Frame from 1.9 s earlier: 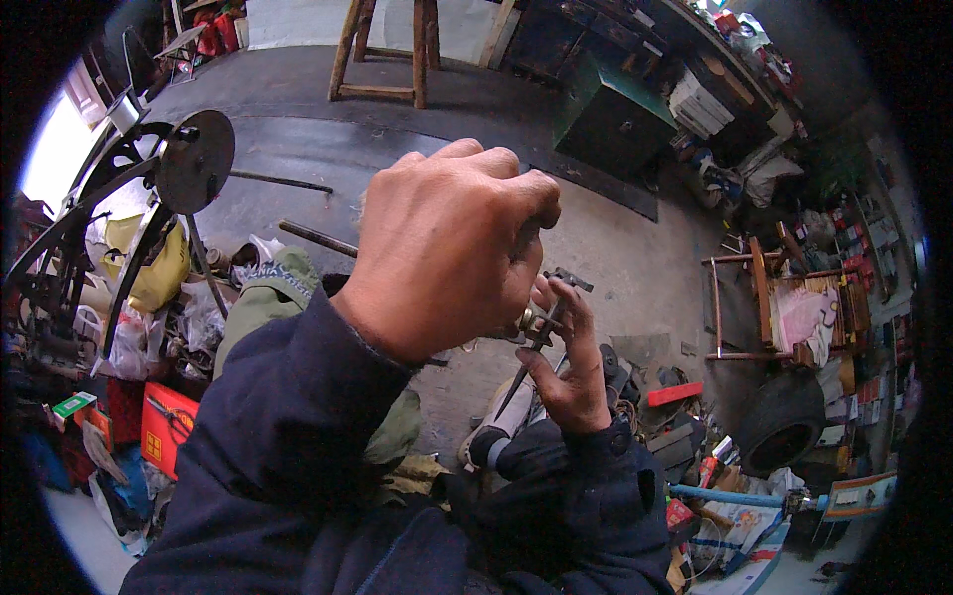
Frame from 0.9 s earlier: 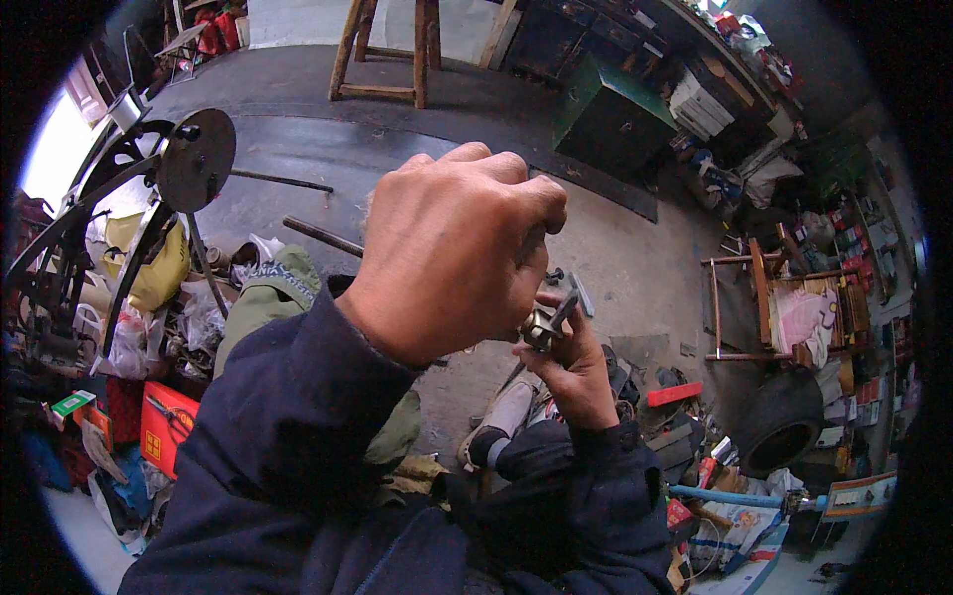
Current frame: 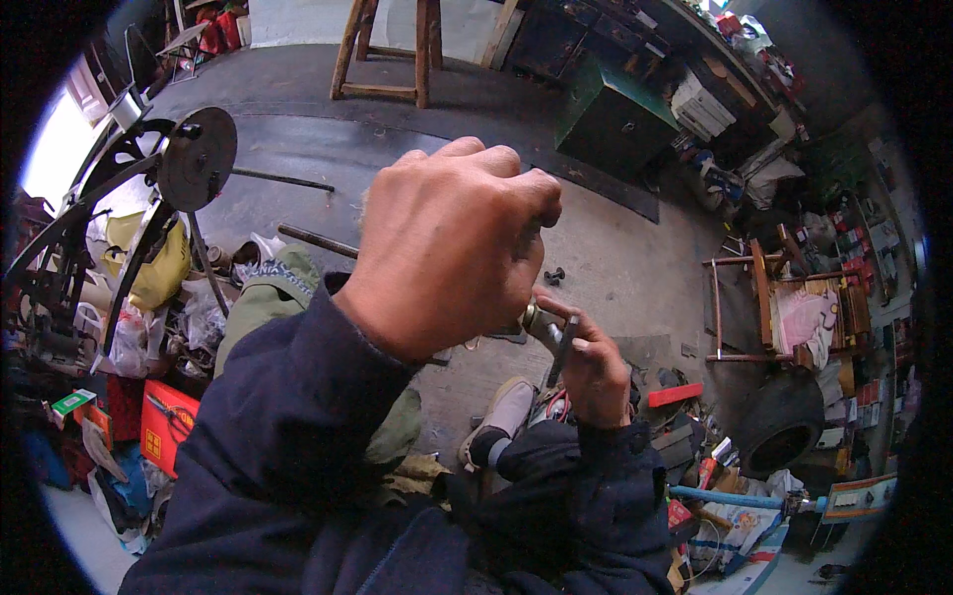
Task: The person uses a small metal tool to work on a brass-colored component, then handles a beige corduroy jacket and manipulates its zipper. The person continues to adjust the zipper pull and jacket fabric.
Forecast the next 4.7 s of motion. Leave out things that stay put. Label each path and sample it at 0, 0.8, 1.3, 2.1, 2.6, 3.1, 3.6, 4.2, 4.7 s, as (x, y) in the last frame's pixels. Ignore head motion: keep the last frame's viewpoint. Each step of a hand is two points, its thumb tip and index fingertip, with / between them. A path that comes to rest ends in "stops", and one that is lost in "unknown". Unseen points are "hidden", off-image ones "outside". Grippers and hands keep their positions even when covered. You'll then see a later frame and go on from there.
pointed metal tool with T-shaped head: (560, 345) (550, 355) (561, 316) (577, 333) (572, 348) (565, 351) (546, 375) (561, 322) (557, 350)
left hand: (512, 233)/(534, 215) (518, 240)/(540, 223) (516, 237)/(537, 222) (517, 239)/(539, 225) (521, 250)/(541, 232) (522, 244)/(542, 227) (529, 250)/(540, 229) (511, 238)/(536, 220) (510, 232)/(531, 217)
right hand: (578, 342)/(538, 301) (545, 335)/(530, 315) (529, 355)/(545, 292) (577, 314)/(558, 313) (557, 311)/(530, 354) (562, 319)/(522, 339) (543, 343)/(522, 324) (525, 355)/(543, 293) (556, 372)/(527, 329)

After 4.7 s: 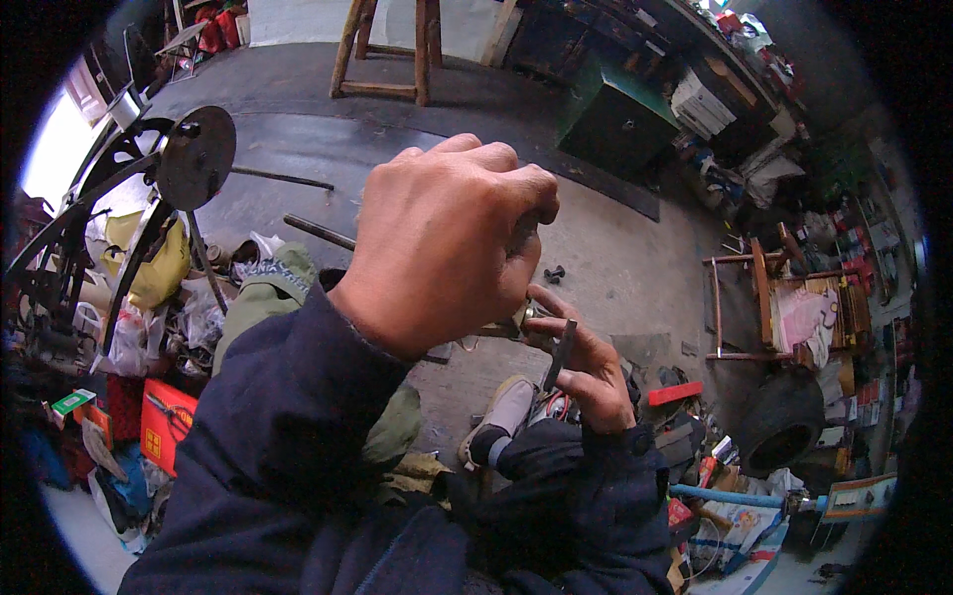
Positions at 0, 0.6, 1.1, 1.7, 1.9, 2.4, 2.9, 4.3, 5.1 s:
pointed metal tool with T-shaped head: (558, 347) (561, 358) (559, 316) (568, 318) (565, 364) (563, 360) (538, 361) (568, 335) (557, 319)
left hand: (512, 228)/(533, 213) (519, 238)/(542, 221) (527, 245)/(542, 223) (527, 240)/(538, 218) (530, 242)/(542, 220) (521, 236)/(542, 219) (515, 235)/(536, 217) (530, 245)/(541, 226) (519, 236)/(541, 220)
right hand: (558, 369)/(529, 326) (561, 318)/(543, 328) (521, 347)/(536, 305) (556, 367)/(551, 298) (573, 371)/(535, 344) (557, 328)/(538, 337) (532, 351)/(534, 311) (567, 325)/(530, 314) (527, 355)/(526, 304)

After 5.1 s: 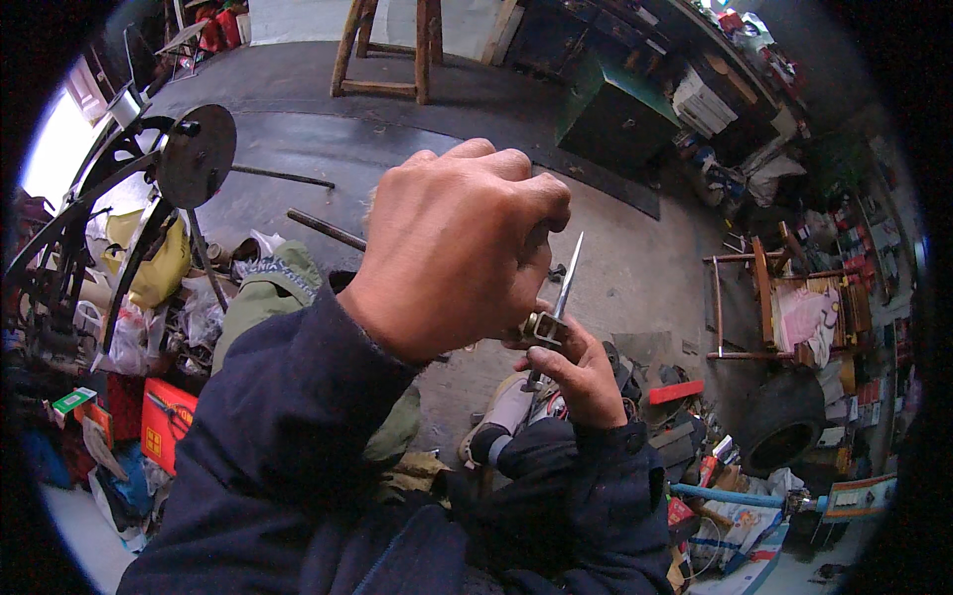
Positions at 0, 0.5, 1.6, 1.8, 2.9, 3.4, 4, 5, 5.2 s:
pointed metal tool with T-shaped head: (557, 317) (565, 311) (563, 354) (561, 357) (563, 320) (566, 344) (559, 359) (571, 356) (564, 361)
right hand: (527, 353)/(527, 302) (530, 356)/(545, 288) (560, 315)/(536, 304) (556, 322)/(535, 307) (532, 349)/(542, 294) (567, 323)/(555, 306) (562, 326)/(528, 318) (552, 344)/(531, 329) (570, 335)/(555, 302)

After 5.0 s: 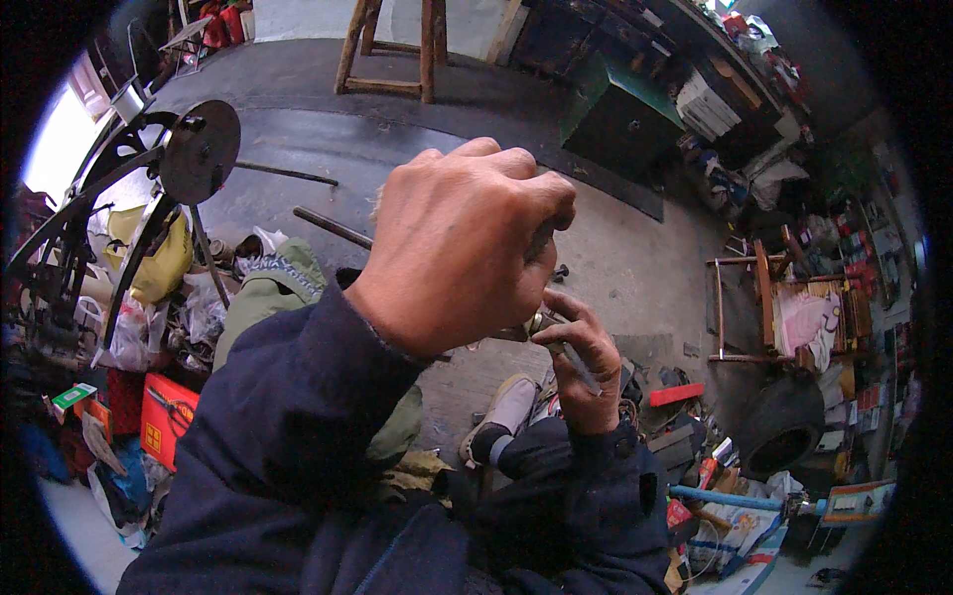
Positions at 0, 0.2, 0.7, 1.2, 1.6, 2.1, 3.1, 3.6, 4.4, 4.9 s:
pointed metal tool with T-shaped head: (573, 357) (567, 362) (565, 360) (566, 322) (567, 324) (573, 330) (555, 353) (576, 318) (570, 362) (557, 371)
right hand: (555, 345)/(534, 329) (572, 336)/(558, 303) (566, 323)/(534, 330) (534, 348)/(552, 301) (540, 356)/(554, 306) (587, 329)/(560, 313) (560, 342)/(531, 304) (538, 352)/(556, 290) (575, 334)/(564, 334) (558, 335)/(532, 332)

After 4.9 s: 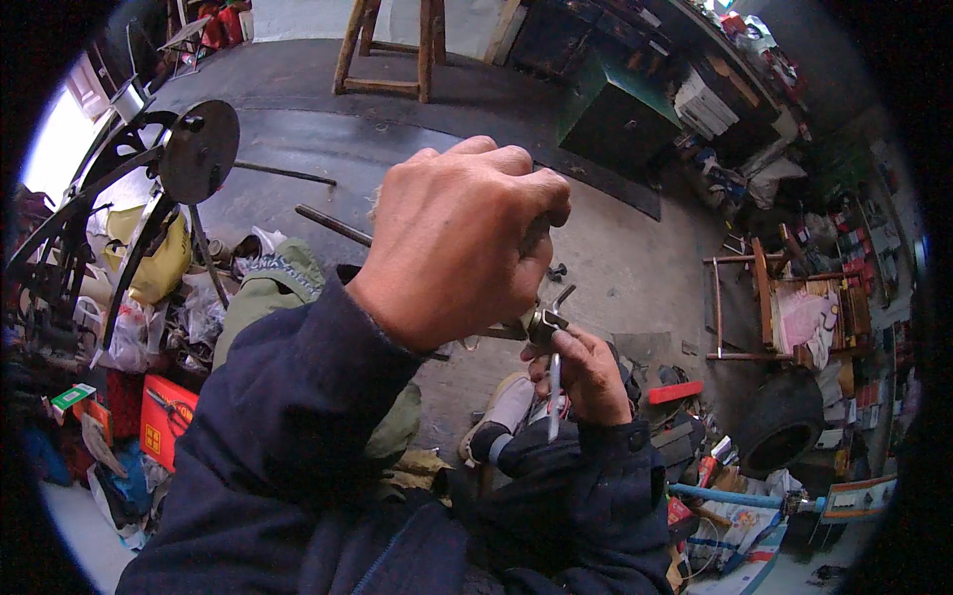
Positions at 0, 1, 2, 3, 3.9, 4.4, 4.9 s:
pointed metal tool with T-shaped head: (555, 369) (567, 340) (569, 311) (580, 339) (564, 321) (569, 323) (566, 358)
right hand: (555, 333)/(530, 330) (590, 325)/(551, 291) (534, 345)/(551, 293) (585, 325)/(568, 305) (533, 346)/(553, 296) (560, 365)/(557, 295) (597, 312)/(578, 302)

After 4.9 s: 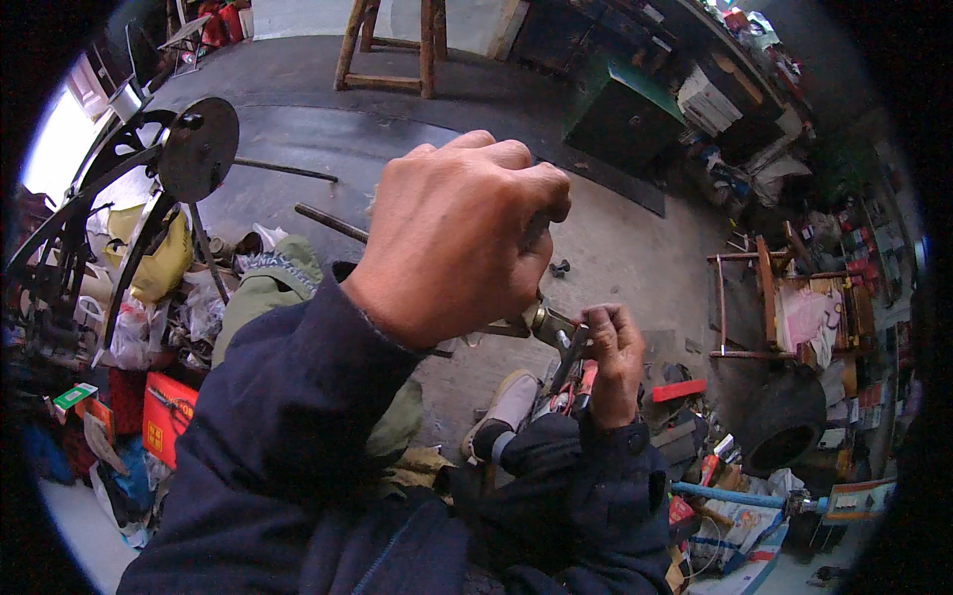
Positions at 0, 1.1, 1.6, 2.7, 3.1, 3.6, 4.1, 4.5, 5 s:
pointed metal tool with T-shaped head: (569, 356) (574, 311) (581, 345) (547, 370) (563, 324) (572, 335) (561, 353) (562, 356) (569, 310)
right hand: (600, 309)/(581, 300) (562, 357)/(563, 285) (584, 320)/(552, 306) (550, 339)/(539, 313) (532, 350)/(555, 301) (562, 357)/(543, 314) (586, 346)/(548, 304) (566, 316)/(561, 311) (532, 343)/(551, 296)

